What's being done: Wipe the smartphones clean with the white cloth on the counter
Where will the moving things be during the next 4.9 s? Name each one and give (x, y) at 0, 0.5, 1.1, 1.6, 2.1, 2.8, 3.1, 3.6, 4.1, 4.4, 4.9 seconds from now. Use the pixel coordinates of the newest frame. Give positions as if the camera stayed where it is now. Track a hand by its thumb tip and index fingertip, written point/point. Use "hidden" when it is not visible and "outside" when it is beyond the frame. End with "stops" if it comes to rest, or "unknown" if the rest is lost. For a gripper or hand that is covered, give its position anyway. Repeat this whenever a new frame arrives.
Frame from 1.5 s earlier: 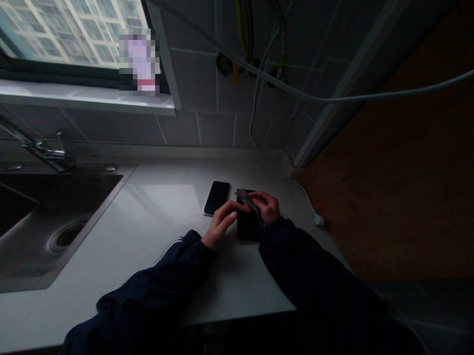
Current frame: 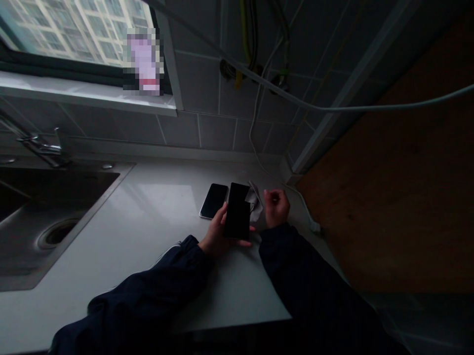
smartphone with white back: (238, 210) (235, 208) (231, 204) (228, 203) (230, 205) (235, 212) (240, 215) (240, 219) stops
white cloth: (255, 202) (251, 208) (250, 208) (255, 201) (260, 203) (235, 201) (236, 206) (240, 207) (239, 209) (239, 211) (240, 213)
left hand: (228, 202)/(247, 206) (226, 202)/(244, 204) (220, 199)/(241, 199) (219, 198)/(238, 196) (223, 200)/(239, 200) (235, 207)/(237, 203) (242, 208)/(241, 205) (244, 217)/(237, 219) (191, 157)/(194, 160) (168, 102)/(160, 88) (176, 98)/(168, 96)
right hand: (263, 191)/(266, 196) (248, 197)/(249, 201) (245, 199)/(247, 200) (263, 191)/(263, 191) (280, 187)/(279, 186) (238, 210)/(231, 206) (237, 213)/(232, 199) (235, 217)/(230, 203) (234, 219)/(230, 206) stops

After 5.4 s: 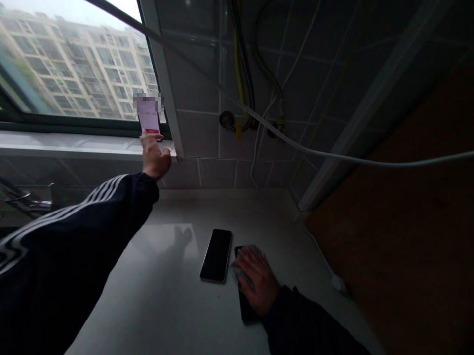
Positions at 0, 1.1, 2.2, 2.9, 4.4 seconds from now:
white cloth: (247, 264) (257, 287) (252, 282) (248, 274) (244, 266)
right hand: (242, 277)/(234, 260) (243, 332)/(238, 288) (241, 295)/(242, 263) (239, 310)/(231, 271) (239, 286)/(237, 254)

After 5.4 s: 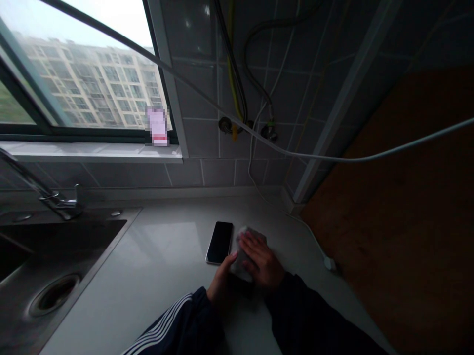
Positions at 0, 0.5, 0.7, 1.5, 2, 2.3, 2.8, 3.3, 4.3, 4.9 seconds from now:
smartphone with white back: (246, 262) (247, 264) (248, 263) (248, 265) (246, 268) (248, 263) (247, 269) (248, 267) (249, 279) (249, 264)
white cloth: (247, 249) (247, 252) (251, 245) (251, 246) (250, 248) (244, 261) (248, 254) (252, 249) (262, 260) (240, 273)
left hand: (235, 251)/(248, 247) (237, 251)/(249, 247) (237, 250)/(250, 247) (237, 250)/(250, 246) (236, 251)/(250, 247) (236, 251)/(250, 246) (237, 251)/(250, 249) (238, 251)/(251, 253) (241, 255)/(259, 264) (230, 245)/(249, 249)
right hand: (242, 266)/(237, 242) (242, 266)/(239, 241) (243, 264)/(239, 240) (241, 267)/(237, 242) (241, 266)/(237, 242) (240, 270)/(235, 245) (243, 265)/(238, 242) (249, 250)/(246, 231) (256, 241)/(256, 245) (240, 273)/(231, 256)

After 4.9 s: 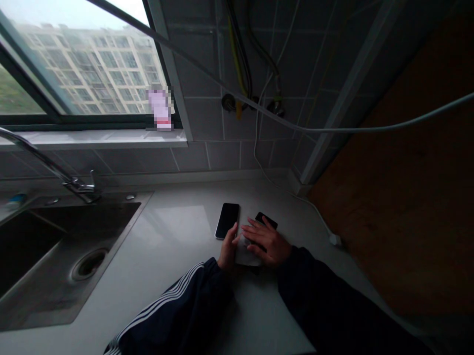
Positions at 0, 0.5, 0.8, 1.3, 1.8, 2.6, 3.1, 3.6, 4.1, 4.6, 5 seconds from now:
white cloth: (248, 248) (255, 224) (261, 218) (259, 224) (257, 227) (264, 215) stops
right hand: (248, 247)/(239, 233) (253, 238)/(245, 221) (254, 232)/(249, 215) (244, 250)/(237, 229) (255, 241)/(244, 238) (266, 215)/(277, 212) (264, 215)/(263, 224) (266, 214)/(265, 215) (260, 220)/(260, 222) (265, 215)/(263, 221) (264, 217)/(264, 221)

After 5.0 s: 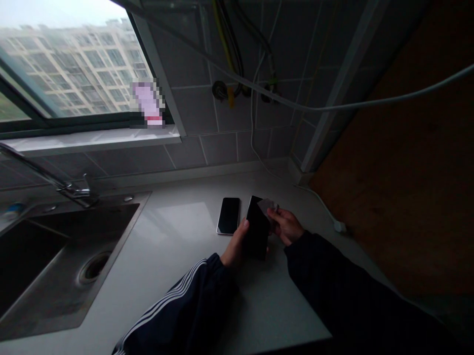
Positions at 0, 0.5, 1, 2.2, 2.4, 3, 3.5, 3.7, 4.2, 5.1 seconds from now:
smartphone with white back: (257, 228) (259, 229) (253, 226) (254, 230) (255, 232) (254, 229) (247, 223) (247, 223) (252, 219) (252, 205)
white cloth: (267, 209) (276, 211) (261, 212) (250, 216) (262, 207) (251, 210) (246, 235) (247, 225) (253, 217) (274, 227)
left hand: (247, 219)/(261, 218) (247, 219)/(266, 218) (234, 213)/(256, 213) (233, 215)/(257, 216) (235, 216)/(261, 216) (233, 215)/(257, 215) (223, 214)/(248, 213) (224, 213)/(251, 212) (243, 216)/(248, 206) (246, 219)/(234, 204)
right hand: (265, 209)/(265, 213) (273, 202)/(271, 212) (258, 219)/(259, 215) (252, 234)/(248, 217) (258, 221)/(256, 210) (256, 225)/(253, 208) (254, 251)/(252, 254) (256, 232)/(253, 234) (247, 243)/(246, 219) (268, 207)/(262, 209)

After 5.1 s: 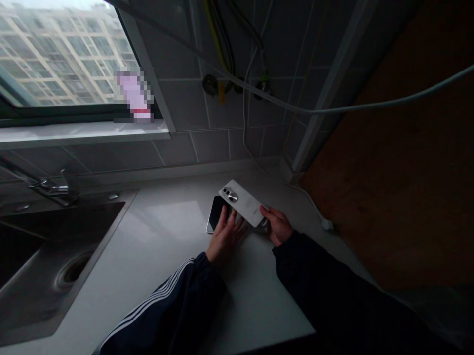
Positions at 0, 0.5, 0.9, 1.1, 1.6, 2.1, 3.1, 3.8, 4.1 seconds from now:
smartphone with white back: (243, 203) (230, 213) (230, 215) (235, 219) (241, 224) (247, 229) (242, 225) (242, 222) (232, 214)
white cloth: (264, 225) (261, 231) (260, 216) (267, 203) (231, 209) (240, 209) (237, 210) (242, 212) (238, 230)
left hand: (236, 217)/(224, 202) (238, 227)/(238, 205) (234, 225)/(236, 205) (237, 232)/(243, 210) unknown
right hand: (258, 205)/(253, 207) (248, 214)/(244, 223) (255, 208)/(254, 211) (272, 199)/(266, 201) (247, 248)/(240, 212) (251, 229)/(249, 202) (247, 236)/(242, 206) (247, 224)/(241, 206) (239, 241)/(238, 232)

